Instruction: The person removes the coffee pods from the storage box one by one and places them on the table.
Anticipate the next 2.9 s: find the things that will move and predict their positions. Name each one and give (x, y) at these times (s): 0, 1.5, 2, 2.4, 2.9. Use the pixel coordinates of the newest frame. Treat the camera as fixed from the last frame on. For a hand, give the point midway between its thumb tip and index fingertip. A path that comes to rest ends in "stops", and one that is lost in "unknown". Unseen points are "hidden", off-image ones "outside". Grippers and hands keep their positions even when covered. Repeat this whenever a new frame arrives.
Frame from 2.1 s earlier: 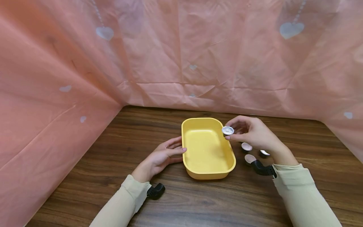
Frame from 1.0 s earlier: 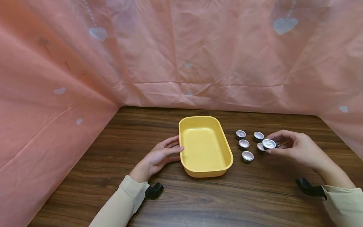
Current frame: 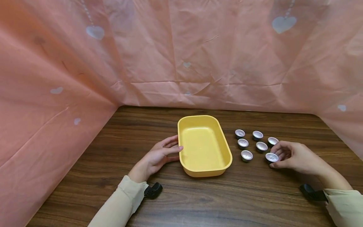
small dark coffee pod with silver foil lid: (272, 158) (262, 158) (261, 159) (261, 159) (265, 160)
right hand: (274, 160) (265, 159) (262, 159) (263, 160) (267, 162)

